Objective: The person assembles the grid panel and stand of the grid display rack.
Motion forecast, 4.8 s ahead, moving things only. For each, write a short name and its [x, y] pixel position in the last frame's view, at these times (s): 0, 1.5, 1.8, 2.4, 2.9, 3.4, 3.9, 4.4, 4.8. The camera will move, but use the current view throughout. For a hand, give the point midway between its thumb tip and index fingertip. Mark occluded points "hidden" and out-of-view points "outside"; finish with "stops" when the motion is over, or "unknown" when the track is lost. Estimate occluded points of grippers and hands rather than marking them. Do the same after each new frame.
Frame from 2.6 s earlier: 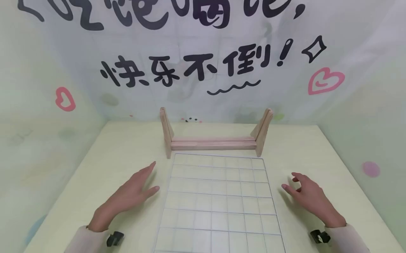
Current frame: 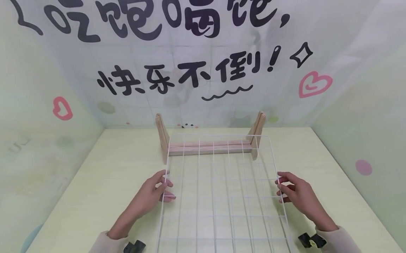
white wire grid panel: [222, 188] [218, 158] [218, 153] [219, 139] [216, 128] [220, 124] [222, 119] [223, 113] [232, 100]
left hand: [163, 177] [155, 150] [152, 147] [150, 138] [149, 132] [152, 126] [155, 122] [160, 119] [143, 132]
right hand: [270, 179] [271, 152] [272, 148] [270, 135] [221, 139] [210, 129] [212, 122] [217, 114] [224, 103]

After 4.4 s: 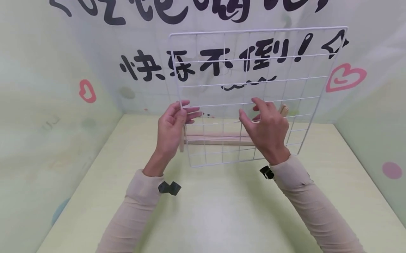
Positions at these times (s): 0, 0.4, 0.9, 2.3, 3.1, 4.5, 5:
white wire grid panel: [248, 104] [258, 90] [265, 71] [264, 47] [261, 40] [255, 52] [251, 55]
left hand: [183, 106] [163, 120] [175, 133] [184, 136] [185, 136] [178, 109] [181, 73]
right hand: [241, 105] [250, 93] [254, 73] [252, 49] [249, 41] [241, 51] [239, 55]

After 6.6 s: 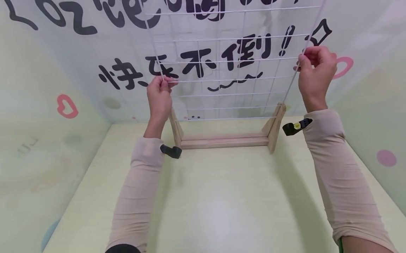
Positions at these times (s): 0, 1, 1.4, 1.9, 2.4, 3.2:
white wire grid panel: [229, 60] [229, 71] [228, 76] [228, 79] [229, 88] [227, 96]
left hand: [165, 80] [167, 91] [167, 94] [168, 97] [169, 103] [170, 107]
right hand: [294, 52] [290, 63] [288, 66] [286, 72] [283, 80] [281, 88]

